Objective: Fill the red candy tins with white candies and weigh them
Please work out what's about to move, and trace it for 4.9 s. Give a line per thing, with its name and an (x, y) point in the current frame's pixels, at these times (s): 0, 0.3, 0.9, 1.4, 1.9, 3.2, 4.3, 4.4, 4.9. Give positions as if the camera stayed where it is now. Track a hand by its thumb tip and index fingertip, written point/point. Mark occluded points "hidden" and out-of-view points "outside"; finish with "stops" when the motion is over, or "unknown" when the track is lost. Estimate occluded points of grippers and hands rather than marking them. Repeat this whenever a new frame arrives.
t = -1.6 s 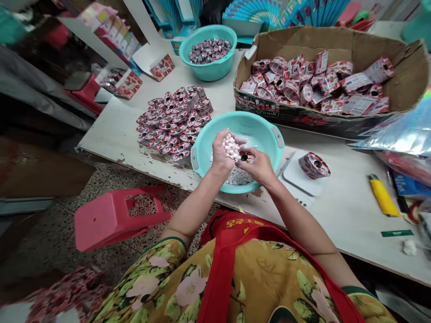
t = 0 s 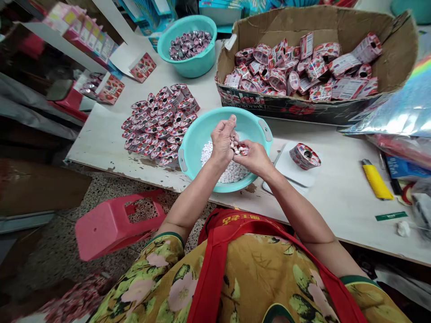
red candy tin: (242, 151) (244, 152) (331, 163) (356, 197) (365, 193) (305, 161) stops
left hand: (233, 110)/(233, 127) (244, 112)/(239, 129) (224, 146)/(223, 148) (309, 157)/(302, 157) (309, 162)/(306, 163) (198, 138)/(189, 146) (280, 105)/(277, 109) (238, 109)/(238, 115) (288, 150)/(281, 152)
right hand: (234, 157)/(234, 147) (235, 157)/(235, 150) (317, 164)/(327, 149) (349, 193)/(361, 188) (361, 189)/(371, 184) (338, 173)/(338, 170) (347, 182)/(352, 179) (353, 186)/(358, 182) (341, 177)/(345, 174)

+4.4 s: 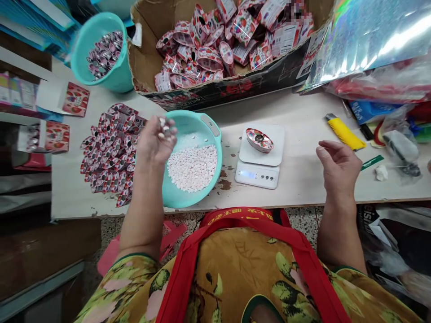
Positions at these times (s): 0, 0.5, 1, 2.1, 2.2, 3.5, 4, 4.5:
red candy tin: (259, 141) (259, 141) (259, 141) (259, 141) (259, 141) (104, 217) hidden hidden
left hand: (165, 113)/(167, 121) (232, 139)/(227, 143) (265, 141)/(265, 136) (212, 129)/(210, 128) (223, 131)/(218, 134) (115, 209)/(109, 218) (138, 182)/(145, 181) unknown
right hand: (316, 149)/(322, 142) (300, 145)/(305, 139) (306, 147)/(310, 141) (306, 148)/(310, 142) (304, 147)/(309, 141) (215, 21)/(228, 41) unknown

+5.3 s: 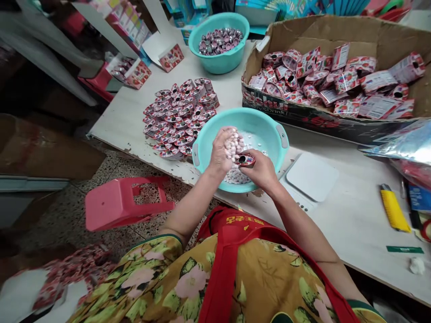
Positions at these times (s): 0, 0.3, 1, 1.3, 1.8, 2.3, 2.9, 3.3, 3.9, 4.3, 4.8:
red candy tin: (246, 161) (245, 158) (249, 155) (251, 155) (254, 153) (252, 152) (303, 161) (321, 177) stops
handful of white candies: (234, 145) (235, 145) (243, 148) (248, 148) hidden hidden hidden hidden hidden hidden hidden
handful of white candies: hidden hidden hidden hidden hidden hidden hidden hidden (245, 185) (240, 159) (237, 158)
left hand: (235, 129)/(233, 133) (233, 121)/(235, 134) (246, 117)/(241, 131) (251, 117)/(246, 131) (255, 117)/(250, 130) (253, 118)/(253, 127) (238, 140)/(235, 144) (237, 166)/(230, 152) (259, 180)/(255, 181) (244, 146)/(246, 151) (234, 143)/(242, 148)
right hand: (244, 167)/(241, 155) (239, 161)/(241, 154) (240, 159)/(244, 154) (244, 159)/(247, 153) (246, 157)/(249, 152) (243, 156)/(248, 151) (291, 166)/(300, 154) (312, 178)/(327, 170) (339, 106)/(354, 100) (328, 116)/(345, 111) (340, 103)/(349, 96)

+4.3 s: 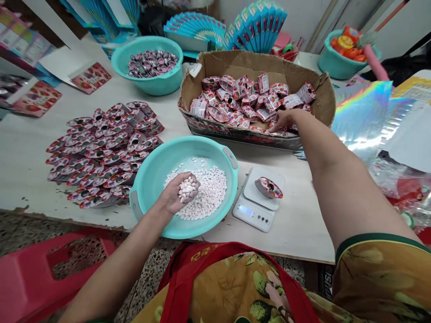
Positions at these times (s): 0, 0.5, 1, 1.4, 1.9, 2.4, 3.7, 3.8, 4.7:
red candy tin: hidden (277, 107) (194, 192) (194, 189) (195, 183) (196, 184) (320, 223) (320, 223) (326, 221)
handful of white candies: (188, 188) (186, 188) (169, 175) (182, 179) (186, 178) (187, 180) hidden hidden hidden
left hand: (191, 173)/(193, 178) (180, 171)/(187, 176) (157, 146)/(169, 164) (172, 149)/(176, 164) (175, 144)/(184, 159) (179, 145)/(190, 157) (208, 204)/(207, 202) (204, 198)/(202, 194) (267, 185)/(268, 190)
right hand: (265, 129)/(276, 123) (267, 122)/(273, 115) (188, 196)/(190, 179) (188, 192)/(188, 181) (189, 188)/(190, 177) (187, 187)/(190, 177) (310, 218)/(324, 211) (309, 218)/(322, 210) (313, 215)/(323, 209)

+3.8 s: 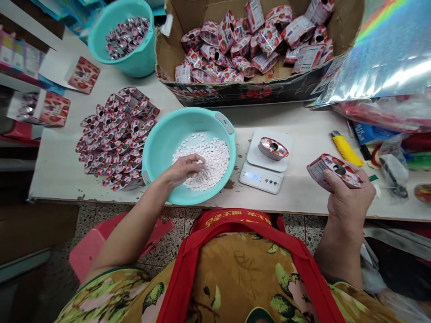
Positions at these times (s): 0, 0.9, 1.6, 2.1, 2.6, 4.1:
red candy tin: (273, 149) (273, 149) (273, 149) (279, 149) (85, 158) hidden
red candy tin: (334, 173) (341, 170) (339, 172) (337, 172) (278, 143) (275, 145)
left hand: (208, 168)/(206, 166) (272, 145)/(274, 150) (267, 130)/(265, 133) (274, 150)/(274, 150) (93, 167)/(89, 168) (216, 177)/(214, 175)
right hand: (322, 171)/(340, 161) (328, 168)/(343, 160) (326, 169)/(339, 162) (324, 169)/(338, 161) (271, 146)/(282, 136) (201, 172)/(193, 158)

